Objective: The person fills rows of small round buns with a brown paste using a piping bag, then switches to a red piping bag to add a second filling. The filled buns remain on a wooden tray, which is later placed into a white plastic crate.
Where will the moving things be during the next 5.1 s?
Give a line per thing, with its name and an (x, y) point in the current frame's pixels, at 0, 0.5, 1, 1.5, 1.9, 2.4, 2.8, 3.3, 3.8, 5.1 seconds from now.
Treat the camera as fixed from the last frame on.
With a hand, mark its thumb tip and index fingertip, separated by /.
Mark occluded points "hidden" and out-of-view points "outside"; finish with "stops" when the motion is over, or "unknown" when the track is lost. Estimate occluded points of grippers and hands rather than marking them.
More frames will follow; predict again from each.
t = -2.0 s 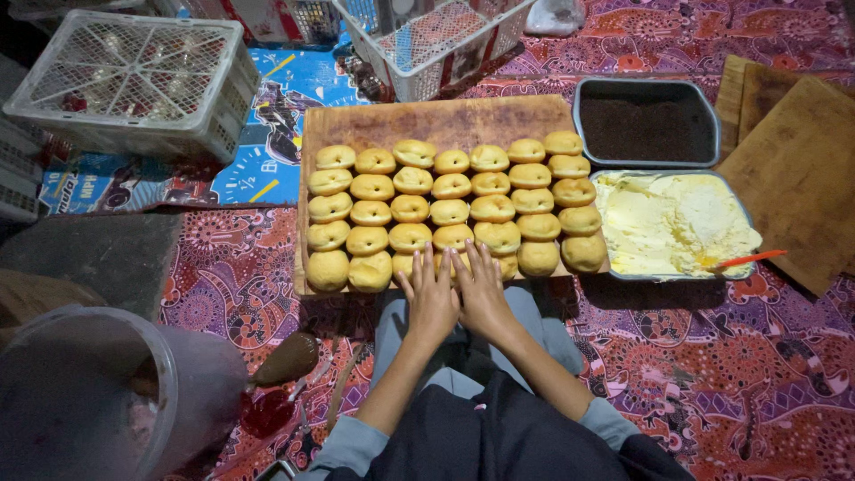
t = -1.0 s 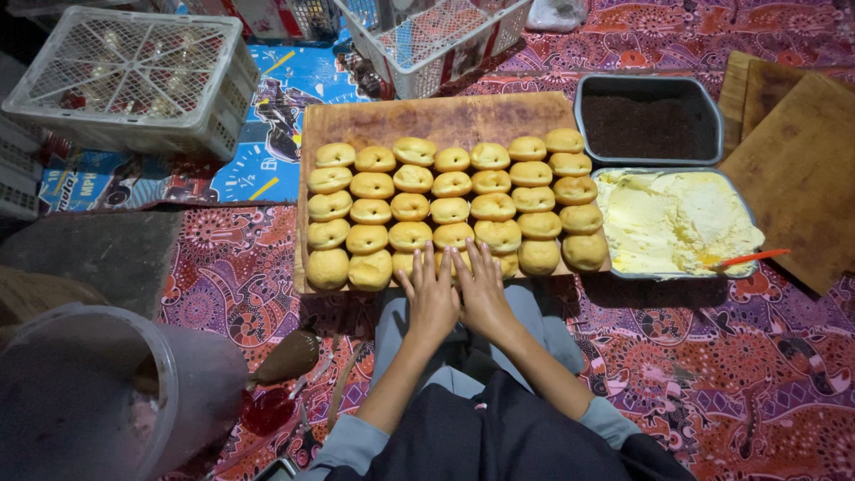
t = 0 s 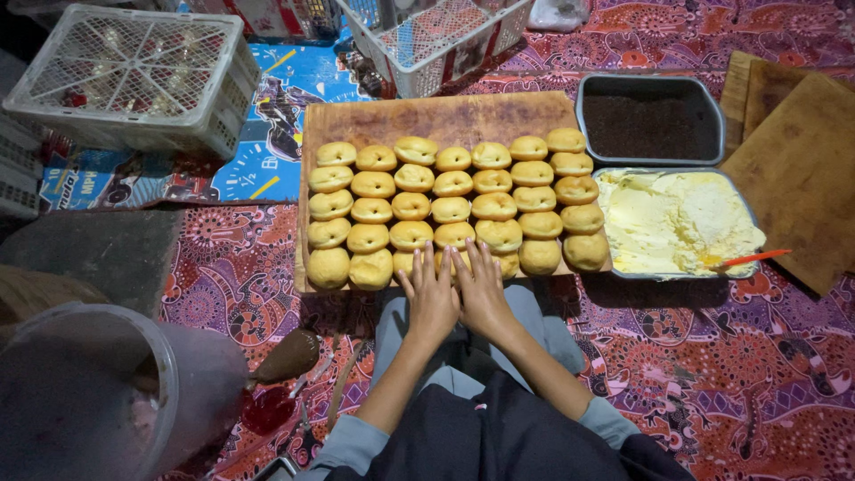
brown piping bag: (287, 357) (287, 357) (287, 357) (290, 352) (300, 332) (334, 332) (340, 332) (330, 357) (432, 295) (621, 309)
left hand: (453, 287)/(446, 248) (442, 288)/(435, 249) (333, 358)/(325, 352) (289, 334)/(287, 368) (316, 324)/(284, 342) (348, 337)/(317, 332) (353, 335)/(329, 327) (341, 350)/(320, 355) (472, 340)/(437, 289) (626, 345)/(601, 321)
right hand: (453, 293)/(454, 249) (444, 293)/(442, 250) (433, 300)/(438, 259) (417, 316)/(414, 278) (414, 315)/(412, 279) (423, 317)/(424, 282) (420, 328)/(417, 293) (363, 376)/(343, 344) (464, 326)/(462, 300) (591, 292)/(599, 295)

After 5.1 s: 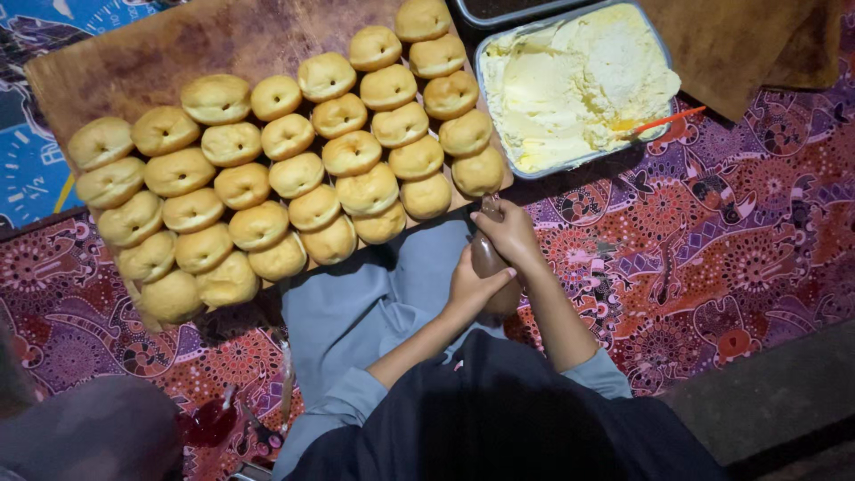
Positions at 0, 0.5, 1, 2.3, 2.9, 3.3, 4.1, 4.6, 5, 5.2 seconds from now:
brown piping bag: (492, 259) (490, 259) (489, 258) (502, 258) (509, 228) (507, 222) (517, 231) (517, 184) (511, 175) (511, 176)
left hand: (512, 271)/(488, 241) (511, 270)/(487, 242) (507, 264)/(488, 237) (521, 276)/(500, 244) (529, 237)/(509, 205) (523, 226)/(511, 200) (533, 235)/(518, 213) (536, 186)/(521, 166) (526, 166)/(519, 157) (526, 165)/(519, 159)
right hand: (473, 214)/(485, 209) (472, 216)/(484, 215) (479, 203)/(485, 201) (481, 210)/(499, 196) (479, 178)/(497, 173) (475, 166)/(485, 159) (488, 172)/(504, 165) (472, 135)/(489, 128) (461, 134)/(487, 136) (463, 127)/(484, 136)

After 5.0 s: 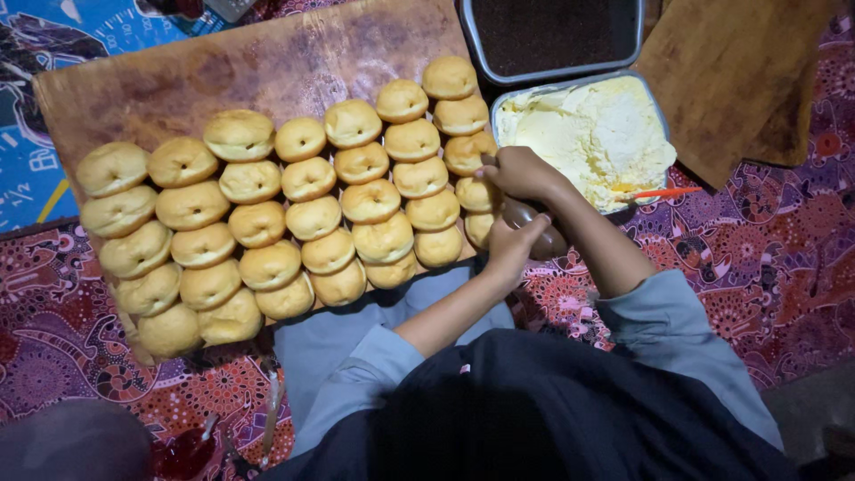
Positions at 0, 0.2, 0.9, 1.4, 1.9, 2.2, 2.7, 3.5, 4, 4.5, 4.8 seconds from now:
brown piping bag: (526, 222) (526, 222) (542, 215) (532, 186) (528, 181) (530, 181) (537, 166) (527, 143) (522, 142) (511, 230) (451, 328)
left hand: (546, 218)/(538, 207) (546, 217)/(537, 208) (561, 217)/(552, 204) (547, 184)/(543, 177) (544, 178)/(538, 171) (546, 183)/(540, 177) (554, 166)/(547, 157) (545, 138)/(535, 131) (543, 141)/(537, 136) (535, 240)/(515, 216) (469, 331)/(456, 308)
right hand: (479, 175)/(503, 177) (481, 167)/(499, 176) (499, 164)/(511, 142) (479, 145)/(490, 137) (480, 132)/(491, 141) (484, 131)/(489, 142) (483, 120)/(496, 99) (474, 112)/(490, 108) (475, 92)/(482, 109) (471, 176)/(481, 143) (417, 289)/(423, 271)

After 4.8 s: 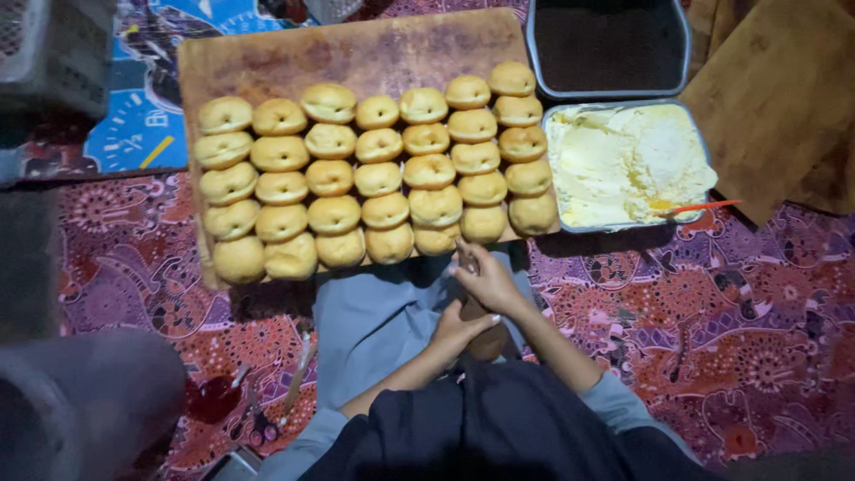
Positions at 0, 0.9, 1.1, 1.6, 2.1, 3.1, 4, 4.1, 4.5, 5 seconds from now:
brown piping bag: (478, 313) (454, 314) (453, 314) (458, 319) (471, 297) (471, 290) (495, 243) (496, 242) (500, 235) (502, 234)
left hand: (496, 316)/(484, 298) (463, 318)/(461, 311) (461, 318)/(460, 310) (465, 331)/(464, 315) (480, 302)/(478, 289) (478, 288)/(478, 276) (513, 242)/(512, 237) (513, 239)/(513, 236) (508, 226)/(509, 222) (511, 230)/(512, 229)
right hand: (452, 269)/(458, 256) (436, 255)/(441, 258) (442, 250)/(446, 260) (448, 272)/(452, 277) (442, 245)/(456, 238) (451, 223)/(456, 233) (447, 204)/(465, 204) (447, 205)/(467, 207) (446, 203)/(470, 203) (453, 191)/(460, 201)

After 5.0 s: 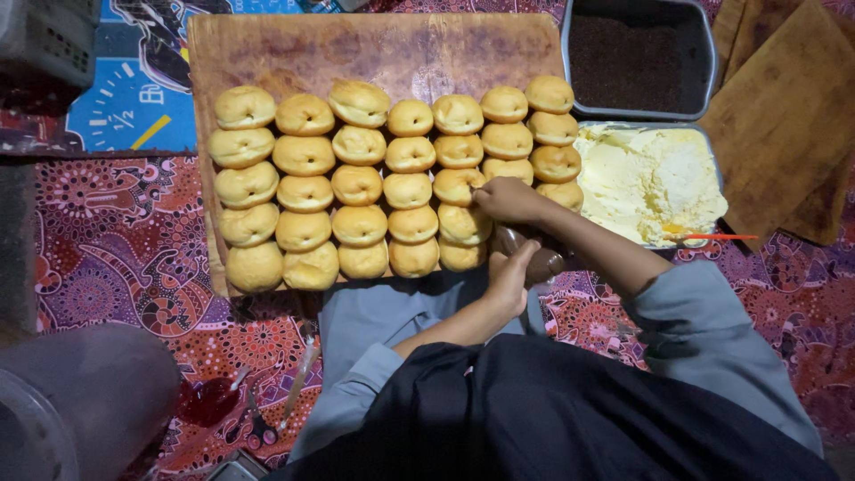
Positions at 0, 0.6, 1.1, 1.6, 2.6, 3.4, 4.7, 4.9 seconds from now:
brown piping bag: (522, 246) (524, 223) (521, 219) (520, 220) (524, 194) (521, 187) (419, 342) (408, 344)
left hand: (534, 243)/(534, 241) (540, 223)/(539, 221) (536, 214)/(538, 214) (531, 213)/(534, 214) (540, 188)/(539, 189) (532, 180)/(534, 183) (439, 356)/(423, 333) (424, 359)/(415, 331)
right hand: (475, 197)/(479, 206) (480, 185)/(490, 179) (473, 179)/(486, 180) (474, 171)/(487, 180) (478, 152)/(493, 147) (476, 141)/(491, 151) (391, 302)/(396, 295) (384, 298)/(389, 293)

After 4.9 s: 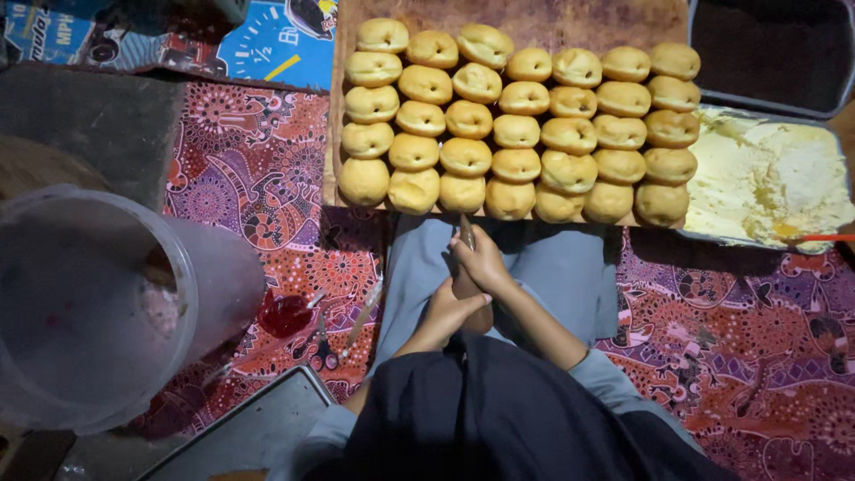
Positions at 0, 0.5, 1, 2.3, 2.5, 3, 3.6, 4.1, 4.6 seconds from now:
brown piping bag: (470, 287) (459, 279) (461, 271) (481, 245) (482, 241) (478, 236) (482, 243) (491, 238) (498, 208)
left hand: (487, 297)/(479, 275) (473, 283)/(463, 272) (470, 275)/(467, 267) (497, 253)/(493, 237) (496, 249)/(491, 234) (488, 237)/(484, 224) (496, 252)/(489, 239) (502, 246)/(497, 228) (511, 210)/(507, 198)
right hand: (452, 242)/(457, 240) (449, 222)/(452, 225) (465, 210)/(461, 225) (457, 201)/(471, 202) (459, 190)/(467, 201) (469, 171)/(472, 189) (471, 173)/(479, 184) (474, 183)/(491, 175) (474, 153)/(488, 154)

